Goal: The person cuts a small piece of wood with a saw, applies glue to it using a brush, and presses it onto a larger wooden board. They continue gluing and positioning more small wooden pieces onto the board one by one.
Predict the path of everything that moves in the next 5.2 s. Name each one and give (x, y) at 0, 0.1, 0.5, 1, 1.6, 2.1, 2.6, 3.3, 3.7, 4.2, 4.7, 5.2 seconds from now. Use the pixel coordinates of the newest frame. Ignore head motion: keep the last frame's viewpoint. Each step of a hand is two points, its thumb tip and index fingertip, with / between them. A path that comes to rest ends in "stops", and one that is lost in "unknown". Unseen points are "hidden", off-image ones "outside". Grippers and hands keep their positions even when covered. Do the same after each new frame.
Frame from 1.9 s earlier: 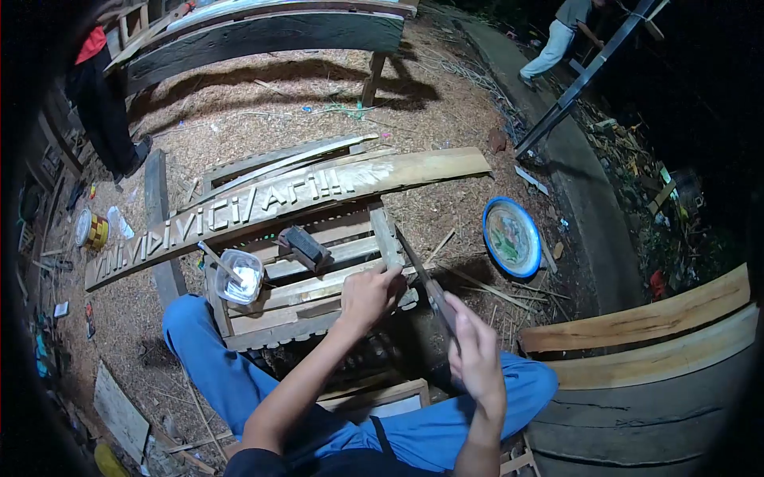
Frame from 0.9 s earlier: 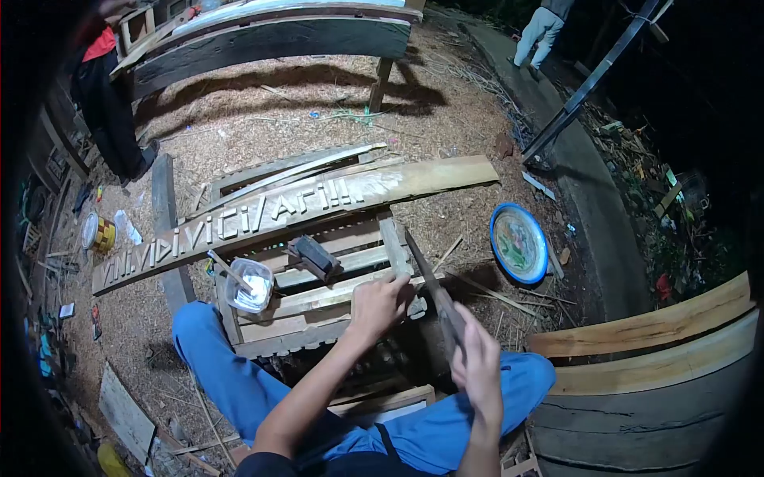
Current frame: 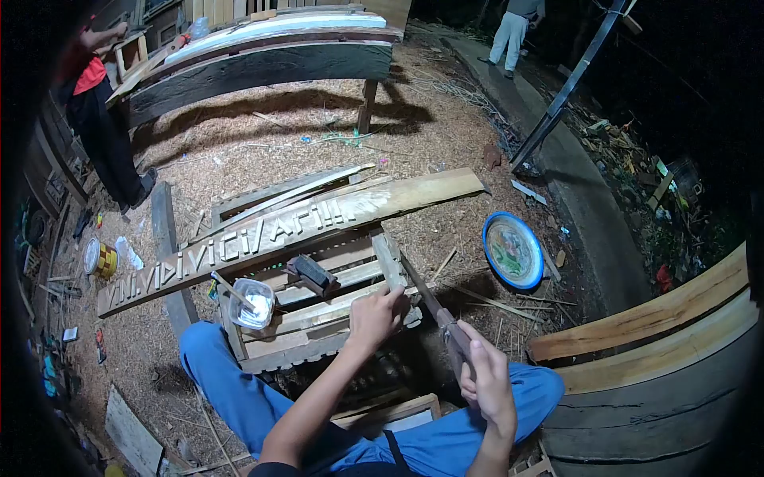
hand saw with brown handle: (436, 308) (429, 298) (431, 300) (421, 281) (425, 291) (439, 307) (443, 309) (420, 280) (423, 285) (417, 276) (420, 290) (426, 298)
right hand: (473, 335)/(454, 323) (461, 316)/(445, 306) (461, 318)/(445, 307) (443, 289)/(429, 285) (450, 308)/(438, 301) (471, 332)/(453, 324) (475, 334)/(457, 329) (443, 292)/(428, 287) (444, 298)/(431, 290) (442, 292)/(429, 284) (444, 309)/(432, 301) (444, 327)/(436, 316)

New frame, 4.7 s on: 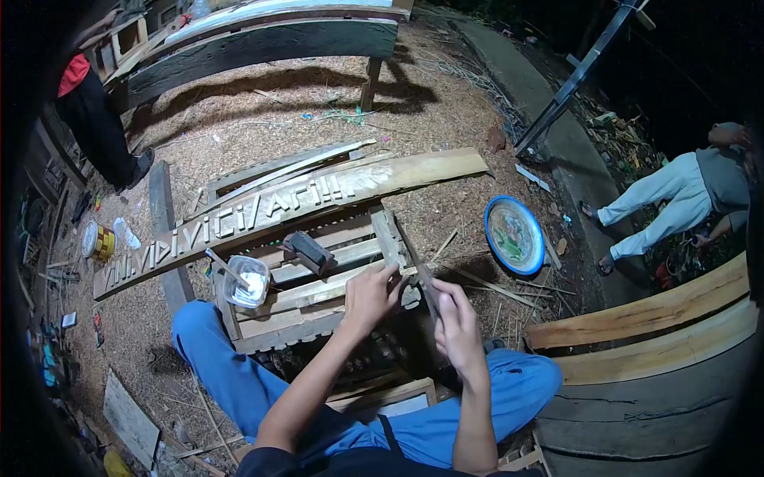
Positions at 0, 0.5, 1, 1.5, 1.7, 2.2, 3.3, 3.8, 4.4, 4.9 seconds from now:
hand saw with brown handle: (420, 270) (425, 279) (431, 286) (432, 282) (427, 267) (426, 283) (426, 275) (431, 281) stops
right hand: (445, 291)/(432, 281) (444, 310)/(436, 298) (454, 322)/(443, 309) (460, 316)/(448, 302) (459, 292)/(442, 281) (454, 323)/(442, 307) (453, 308)/(442, 297) (456, 312)/(445, 296) (463, 314)/(453, 297) (467, 306)/(458, 293)

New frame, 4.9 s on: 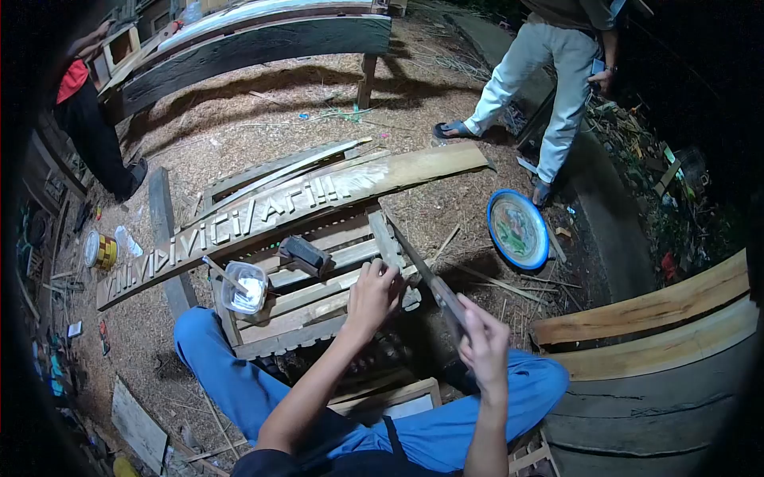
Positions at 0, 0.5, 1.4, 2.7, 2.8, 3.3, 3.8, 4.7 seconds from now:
hand saw with brown handle: (432, 281) (421, 269) (429, 286) (417, 260) (429, 279) (421, 268) (427, 277) (420, 267)
right hand: (467, 309)/(458, 294) (450, 293)/(440, 281) (456, 321)/(448, 304) (448, 294)/(438, 280) (461, 314)/(449, 300) (446, 294)/(437, 280) (456, 301)/(443, 288) (439, 297)/(433, 282)

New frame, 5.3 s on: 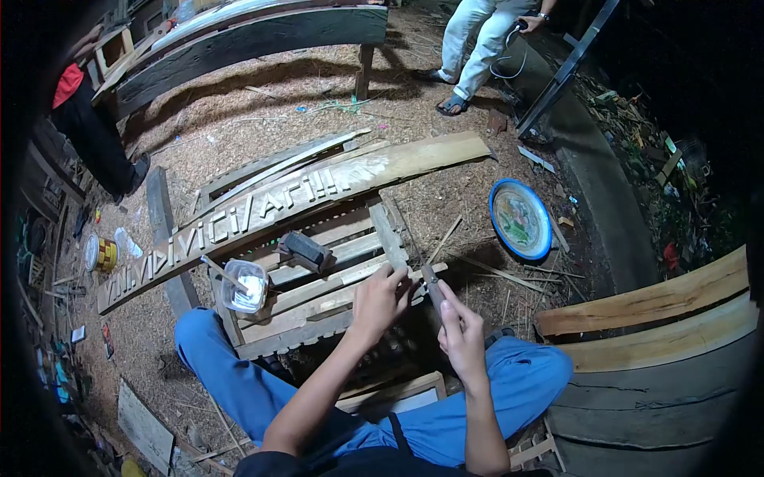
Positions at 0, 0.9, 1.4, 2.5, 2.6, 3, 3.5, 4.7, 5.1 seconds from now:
hand saw with brown handle: (424, 264) (423, 263) (437, 285) (438, 286) (435, 282) (429, 271) (434, 278) (432, 277) (421, 254)
right hand: (443, 301)/(436, 284) (452, 294)/(441, 281) (474, 320)/(462, 305) (472, 319)/(459, 304) (469, 316)/(455, 302) (458, 297)/(446, 283) (472, 309)/(458, 295) (464, 304)/(450, 289) (456, 283)/(442, 272)

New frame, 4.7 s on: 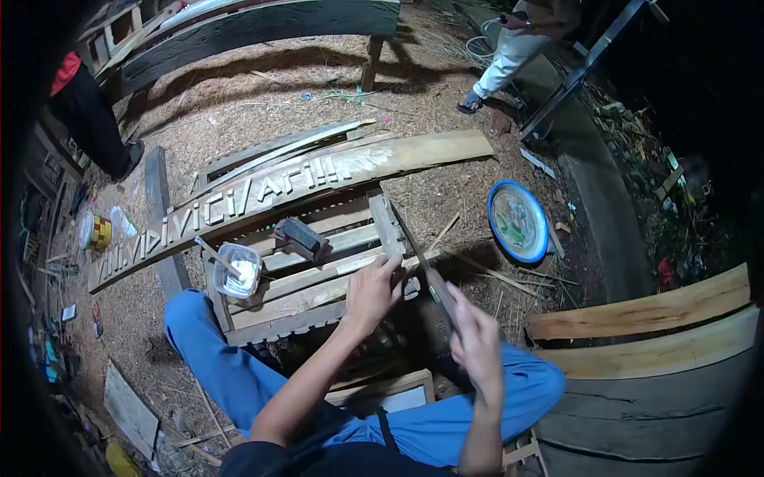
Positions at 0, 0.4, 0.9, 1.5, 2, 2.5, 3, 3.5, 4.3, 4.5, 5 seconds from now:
hand saw with brown handle: (430, 272) (419, 247) (437, 280) (426, 261) (440, 287) (424, 256) (441, 284) (426, 257) (439, 283) (444, 286) (439, 275)
right hand: (460, 301)/(447, 285) (454, 279)/(439, 268) (470, 307)/(456, 292) (459, 289)/(443, 276) (482, 319)/(464, 304) (453, 278)/(437, 267) (481, 313)/(463, 299) (452, 284)/(440, 271) (475, 315)/(460, 297) (476, 314)/(459, 299) (464, 293)/(448, 279)

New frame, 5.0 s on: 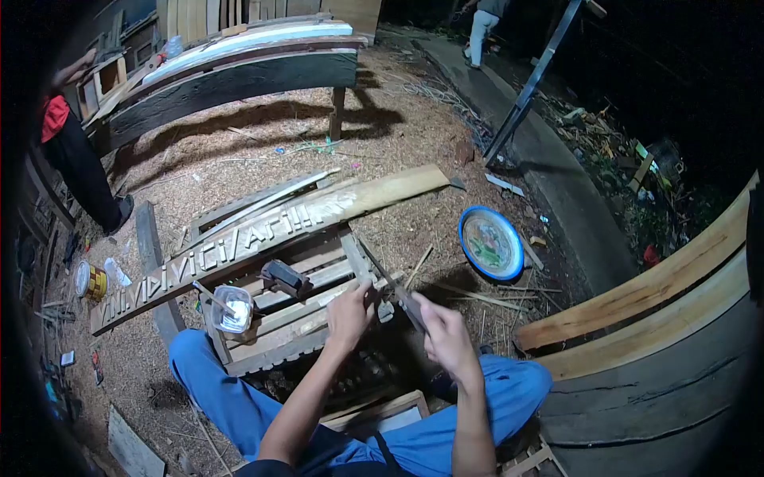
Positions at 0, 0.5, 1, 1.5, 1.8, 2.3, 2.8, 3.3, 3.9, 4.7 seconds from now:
hand saw with brown handle: (399, 290) (409, 288) (448, 262) (329, 205) (327, 213) (327, 220) (320, 222) (311, 227) stops
thin pale wooden strip: (327, 315) (328, 318) (359, 290) (239, 288) (245, 294) (230, 294) (220, 303) (225, 305) (225, 315) (212, 303)
left hand: (376, 293)/(368, 289) (380, 295)/(372, 294) (373, 290)/(364, 282) (271, 283)/(263, 273) (270, 294)/(274, 286) (250, 285)/(243, 277) (239, 288)/(234, 284) (255, 301)/(252, 288) (253, 301)/(251, 295) (245, 293)/(241, 279)
right hand: (424, 303)/(411, 295) (446, 299)/(427, 295) (458, 313)/(466, 285) (348, 254)/(353, 220) (336, 249)/(338, 220) (329, 261)/(332, 234) (323, 267)/(328, 234) (279, 281)/(276, 269) (280, 288)/(274, 281) (270, 285)/(258, 268)

